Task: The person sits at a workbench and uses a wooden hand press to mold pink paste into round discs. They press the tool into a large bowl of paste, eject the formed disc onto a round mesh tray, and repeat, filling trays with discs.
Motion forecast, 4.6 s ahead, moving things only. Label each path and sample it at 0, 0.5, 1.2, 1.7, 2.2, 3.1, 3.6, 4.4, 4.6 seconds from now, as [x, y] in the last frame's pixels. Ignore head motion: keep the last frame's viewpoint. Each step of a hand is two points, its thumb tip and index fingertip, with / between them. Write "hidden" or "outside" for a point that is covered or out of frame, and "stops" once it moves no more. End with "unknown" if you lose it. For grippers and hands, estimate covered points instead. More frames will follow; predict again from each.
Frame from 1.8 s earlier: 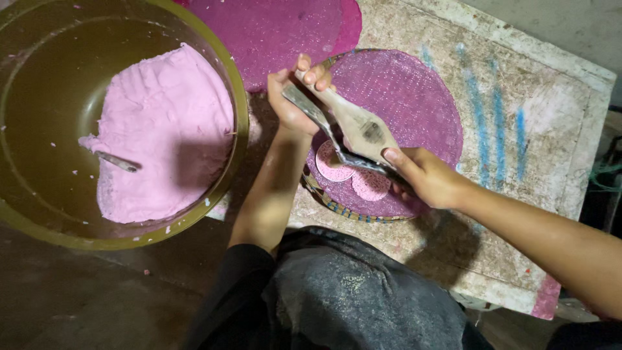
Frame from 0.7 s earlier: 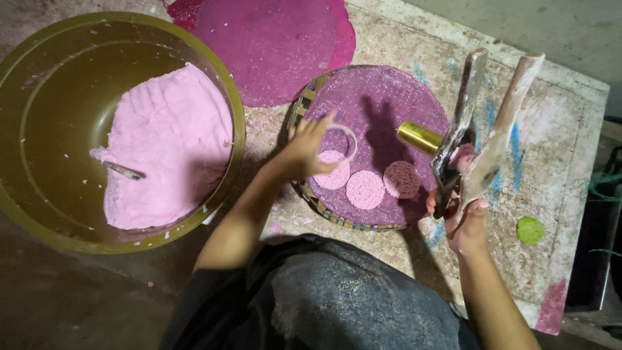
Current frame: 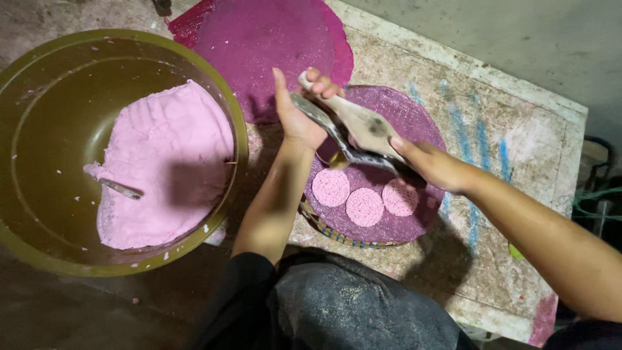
wooden press base with brass barrel: [350, 151] [343, 148] [342, 144] [345, 128] [348, 118] [478, 154] [425, 179] [100, 265] [148, 246]
wooden press top with white plunger: [369, 127] [354, 127] [353, 125] [354, 108] [367, 106] [502, 151] [453, 182] [280, 346] [244, 217]
white plastic ring mold: [331, 151] [331, 151] [331, 151] [331, 151] [331, 151] [351, 131] [358, 107] stops
left hand: [270, 70]/[308, 82] [271, 78]/[294, 93] [275, 76]/[295, 91] [271, 55]/[297, 69] [307, 114]/[310, 105] [366, 142]/[357, 84] [393, 198]/[411, 131] [165, 266]/[173, 251] [182, 233]/[186, 222]
right hand: [397, 141]/[399, 177] [376, 139]/[391, 162] [374, 135]/[385, 153] [375, 122]/[385, 131] [389, 124]/[387, 144] [503, 190]/[459, 188] [454, 224]/[442, 230] outside/[337, 307] [291, 181]/[285, 171]

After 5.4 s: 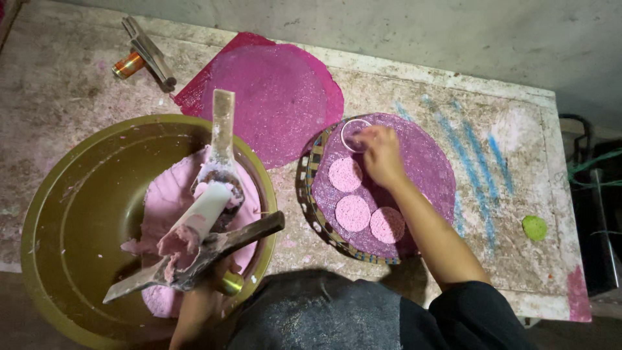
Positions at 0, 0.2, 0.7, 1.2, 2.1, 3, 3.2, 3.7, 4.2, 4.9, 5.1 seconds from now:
wooden press base with brass barrel: [199, 261] [194, 258] [179, 277] [45, 325] [56, 311] [134, 284] [101, 277] [100, 270] [138, 277] [129, 279] [144, 278]
wooden press top with white plunger: [218, 175] [207, 175] [184, 192] outside [12, 254] [146, 227] [84, 219] [44, 194] [132, 201] [144, 211] [165, 215]
paste-covered metal spatula: [136, 247] [136, 247] [140, 246] [144, 246] [178, 249] [171, 256] [189, 232] [187, 208] [196, 220] [158, 265] [161, 272]
left hand: [225, 257]/[226, 257] [220, 255]/[223, 255] [206, 270]/[203, 263] [87, 287]/[58, 287] [77, 287]/[52, 287] [160, 265]/[139, 253] [127, 267]/[114, 253] [111, 250]/[73, 241] [133, 254]/[78, 234] [162, 270]/[130, 247] [170, 271]/[149, 249]
right hand: [365, 152]/[354, 138] [360, 129]/[372, 119] [361, 122]/[360, 115] [167, 279]/[153, 251] [164, 283]/[185, 260] [175, 278]/[165, 268] [218, 247]/[196, 239] [221, 238]/[207, 224] [212, 224]/[220, 222] [183, 279]/[171, 270] [168, 291]/[154, 281]

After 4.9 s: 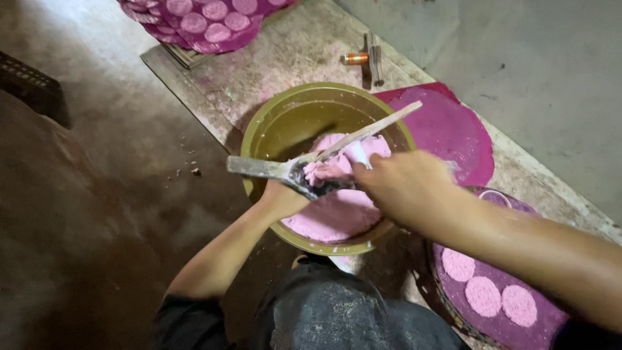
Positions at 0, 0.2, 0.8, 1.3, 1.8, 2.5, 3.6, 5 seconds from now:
wooden press base with brass barrel: [303, 177] [308, 183] [284, 172] [286, 166] [269, 128] [358, 212] [565, 320] [590, 324]
wooden press top with white plunger: [348, 142] [355, 154] [323, 132] [316, 125] [280, 79] [471, 200] outside outside
white plastic ring mold: [495, 202] [495, 202] [495, 202] [495, 202] [495, 202] [495, 202] [495, 202] [459, 254]
paste-covered metal spatula: [338, 179] [328, 186] [332, 174] [331, 169] [309, 174] hidden [301, 201] [301, 201]
left hand: [326, 186]/[319, 158] [328, 192]/[324, 169] [307, 176]/[308, 162] [302, 168]/[292, 142] [286, 140]/[256, 102] [372, 235]/[390, 214] [484, 194]/[471, 184] [447, 275]/[466, 226]
right hand: [376, 192]/[367, 182] [350, 196]/[342, 184] [390, 192]/[382, 178] [375, 191]/[362, 174] [335, 198]/[328, 181] [461, 199]/[508, 141] outside outside/[560, 347]

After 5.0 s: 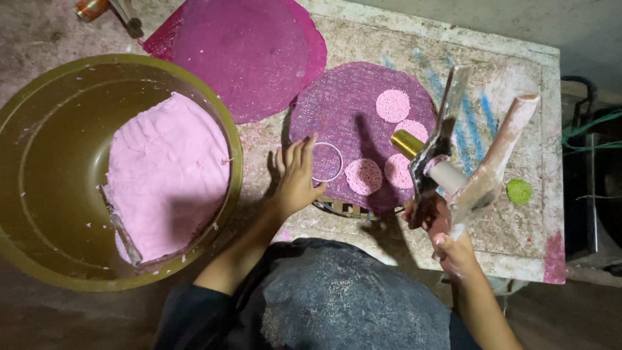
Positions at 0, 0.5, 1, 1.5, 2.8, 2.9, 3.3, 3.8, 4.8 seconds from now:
wooden press base with brass barrel: [428, 163] [351, 174] [346, 155] [334, 161] [325, 141] [315, 136] [404, 126] [459, 153] [382, 128]
wooden press top with white plunger: [476, 192] [395, 164] [369, 127] [347, 134] [343, 125] [342, 129] [442, 132] [493, 163] [400, 111]
white plastic ring mold: [323, 161] [325, 163] [325, 163] [325, 163] [325, 163] [325, 163] [328, 161] [355, 138] [379, 138]
left hand: [327, 184]/[311, 132] [303, 101]/[343, 85] [285, 105]/[288, 84] [266, 101]/[277, 93] [265, 82]/[278, 80] [268, 79]/[291, 72] [331, 187]/[320, 135] [351, 165]/[349, 111] [314, 48]/[338, 67]
right hand: [436, 238]/[421, 194] [422, 198]/[379, 205] [399, 143]/[392, 174] [374, 148]/[383, 187] [368, 144]/[372, 150] [366, 149]/[364, 157] [450, 171]/[410, 158] [494, 201]/[449, 181] [423, 127]/[424, 154]

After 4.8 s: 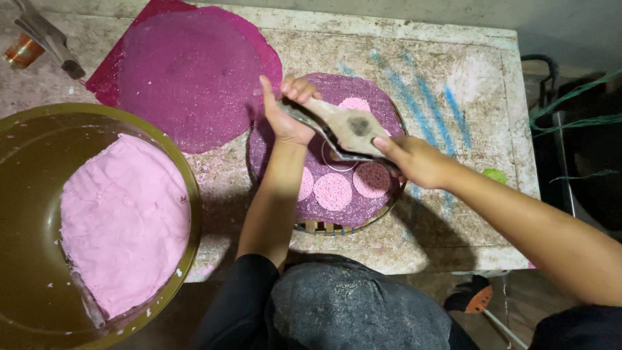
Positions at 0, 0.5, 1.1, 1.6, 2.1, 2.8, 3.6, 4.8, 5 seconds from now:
wooden press base with brass barrel: [338, 146] [347, 142] [348, 142] [337, 132] [418, 139] [276, 267] outside outside outside
wooden press top with white plunger: [354, 126] [362, 124] [360, 123] [351, 118] [441, 144] [329, 251] [189, 312] outside outside
white plastic ring mold: [340, 154] [340, 154] [340, 154] [340, 154] [342, 151] [288, 139] stops
left hand: [255, 73]/[283, 90] [276, 72]/[296, 91] [275, 76]/[294, 93] [268, 60]/[290, 74] [350, 174]/[328, 124] [323, 251]/[323, 215] outside outside outside
right hand: [378, 140]/[387, 164] [384, 139]/[393, 143] [380, 135]/[393, 155] [372, 133]/[378, 138] [455, 173]/[423, 174] [366, 289]/[383, 248] [203, 274]/[189, 254] [101, 285]/[104, 280] [75, 254]/[78, 242]

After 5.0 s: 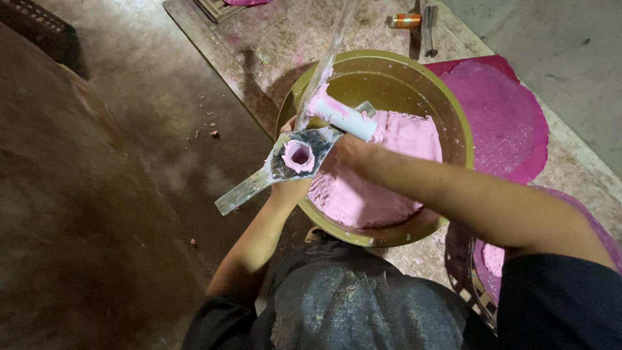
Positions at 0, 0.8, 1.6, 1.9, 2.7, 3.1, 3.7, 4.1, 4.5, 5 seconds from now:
wooden press base with brass barrel: [297, 157] [305, 144] [332, 147] [327, 142] [352, 164] [333, 162] [344, 143] [342, 125] [301, 117] [321, 126]
wooden press top with white plunger: [319, 95] [327, 85] [364, 88] [369, 75] [405, 128] [384, 119] [385, 77] [363, 56] [362, 69] [358, 47]
paste-covered metal spatula: hidden [384, 191] [424, 148] [380, 172] [389, 168] [399, 165] [370, 101] [382, 145] [439, 98] [398, 101]
left hand: [325, 145]/[308, 120] [328, 139]/[316, 113] [356, 151]/[348, 123] [348, 145]/[335, 93] [381, 173]/[377, 143] [354, 165]/[352, 131] [361, 139]/[351, 103] [354, 122]/[337, 84] [323, 142]/[326, 127] [337, 146]/[342, 118]
right hand: [340, 156]/[342, 150] [425, 198]/[403, 186] [459, 181]/[455, 158] [407, 204]/[400, 182] [415, 187]/[403, 171] [455, 192]/[451, 168] [411, 170]/[402, 130] [401, 183]/[394, 160] [470, 141]/[464, 114] [422, 133]/[417, 112]

